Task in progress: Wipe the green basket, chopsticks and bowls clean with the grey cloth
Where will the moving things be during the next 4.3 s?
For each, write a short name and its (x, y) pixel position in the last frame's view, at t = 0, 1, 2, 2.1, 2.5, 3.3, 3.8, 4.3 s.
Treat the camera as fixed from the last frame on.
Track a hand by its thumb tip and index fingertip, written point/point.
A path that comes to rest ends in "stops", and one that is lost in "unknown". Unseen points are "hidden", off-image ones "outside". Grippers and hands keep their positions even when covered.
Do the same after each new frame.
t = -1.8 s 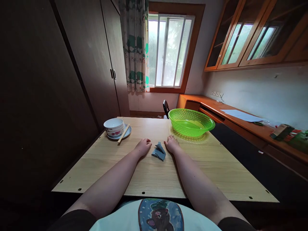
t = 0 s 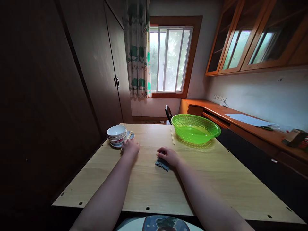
pair of wooden chopsticks: (128, 139) (154, 138) (156, 147) (156, 146) (161, 139) (162, 137) (154, 142) (151, 139)
grey cloth: (162, 164) (161, 157) (157, 154) (157, 154) (158, 157) (157, 152) (155, 146) (154, 145)
left hand: (138, 143)/(136, 141) (147, 146)/(148, 142) (153, 149)/(153, 148) (153, 149)/(153, 148) (158, 149)/(154, 149) (156, 154)/(156, 150) (153, 144)/(155, 142) (155, 146)/(157, 144)
right hand: (158, 154)/(158, 152) (162, 148)/(163, 148) (158, 160)/(158, 159) (157, 160)/(158, 161) (159, 148)/(159, 152) (163, 144)/(162, 147) (159, 146)/(159, 153) (157, 149)/(158, 154)

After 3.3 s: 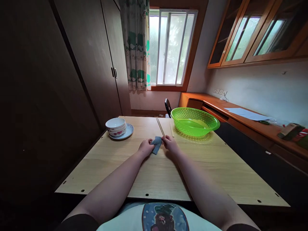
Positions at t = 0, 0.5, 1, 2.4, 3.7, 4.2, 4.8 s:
pair of wooden chopsticks: (161, 130) (153, 134) (151, 131) (148, 135) (147, 136) (150, 131) (145, 133)
grey cloth: (156, 144) (154, 138) (153, 137) (152, 141) (153, 142) (155, 138) (152, 136)
left hand: (155, 146)/(155, 142) (152, 137)/(154, 134) (155, 138)/(156, 136) (150, 141)/(153, 136) (149, 133)/(156, 136) (154, 141)/(156, 135) (155, 137)/(155, 135)
right hand: (162, 136)/(161, 139) (158, 139)/(158, 145) (156, 141)/(157, 146) (155, 142)/(154, 146) (156, 141)/(156, 143) (159, 138)/(159, 141) (157, 142)/(156, 147)

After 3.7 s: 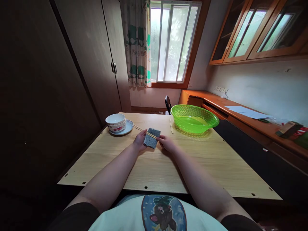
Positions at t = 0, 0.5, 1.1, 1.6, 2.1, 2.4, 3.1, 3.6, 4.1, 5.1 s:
pair of wooden chopsticks: (146, 132) (150, 127) (145, 129) (144, 128) (145, 128) (146, 129) (149, 131) (149, 131) (158, 121) (142, 133)
grey cloth: (152, 138) (155, 134) (152, 132) (153, 135) (153, 134) (148, 130) (132, 125) (132, 125) (132, 125) (152, 135)
left hand: (148, 129)/(155, 132) (153, 137)/(155, 131) (154, 133)/(154, 131) (157, 138)/(156, 135) (155, 135)/(156, 133) (150, 130)/(149, 128) (135, 123)/(134, 124) (134, 124)/(134, 125) (135, 124)/(136, 125) (157, 139)/(157, 135)
right hand: (155, 137)/(155, 139) (158, 134)/(159, 137) (156, 138)/(155, 143) (156, 140)/(156, 144) (155, 138)/(156, 143) (155, 138)/(157, 144) (161, 134)/(163, 140) (160, 132)/(162, 140) (170, 127)/(168, 134) (157, 137)/(160, 141)

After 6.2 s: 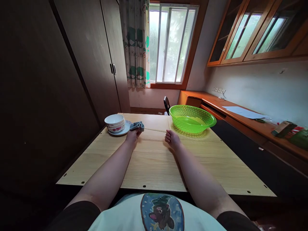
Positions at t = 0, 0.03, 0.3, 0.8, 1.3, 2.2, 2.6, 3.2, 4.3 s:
pair of wooden chopsticks: (154, 130) (154, 130) (157, 129) (157, 131) (169, 137) (160, 147) (162, 146) (160, 140) (154, 151)
grey cloth: (137, 126) (137, 126) (140, 128) (143, 130) (145, 130) (149, 135) (148, 133) (146, 132) (142, 138)
left hand: (140, 126)/(138, 123) (140, 126)/(137, 123) (144, 129)/(142, 125) (148, 131)/(146, 126) (148, 132)/(147, 128) (152, 133)/(152, 134) (150, 128)/(150, 128) (139, 127)/(147, 128) (135, 127)/(141, 134)
right hand: (166, 129)/(170, 134) (166, 129)/(170, 134) (168, 127)/(169, 132) (162, 130)/(161, 130) (170, 126)/(168, 129) (153, 142)/(155, 144) (154, 142)/(156, 144) (157, 136)/(154, 138) (145, 144)/(149, 149)

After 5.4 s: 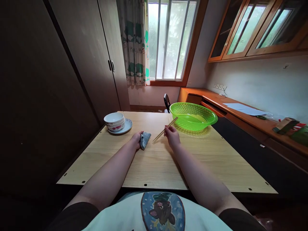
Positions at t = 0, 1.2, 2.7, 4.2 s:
pair of wooden chopsticks: (166, 129) (160, 134) (165, 130) (164, 124)
grey cloth: (144, 140) (137, 139) (137, 139) (143, 134)
left hand: (144, 132)/(146, 132) (159, 150)/(162, 146) (154, 139)/(156, 139) (143, 135)/(145, 132)
right hand: (165, 127)/(165, 126) (160, 137)/(158, 137) (158, 136)/(162, 131) (151, 139)/(150, 139)

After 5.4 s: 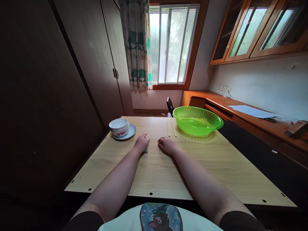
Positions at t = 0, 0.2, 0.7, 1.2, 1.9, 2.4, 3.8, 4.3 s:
grey cloth: (146, 150) (146, 150) (146, 150) (146, 150) (145, 146) (156, 134) (158, 133) hidden
white patterned bowl: (119, 125) (119, 125) (118, 125) (119, 122) (137, 125) (142, 128) (151, 134) (156, 137)
left hand: (147, 139)/(147, 133) (139, 131)/(140, 127) (123, 128)/(123, 128) (124, 127)/(125, 127) (138, 133)/(139, 134) (142, 136)/(142, 137) (150, 143)/(150, 144) (153, 146)/(154, 147)
right hand: (158, 144)/(158, 143) (158, 144)/(157, 141) (145, 159)/(142, 145) (144, 157)/(142, 144) (154, 147)/(152, 147) (162, 133)/(162, 133) (165, 133)/(161, 136) unknown

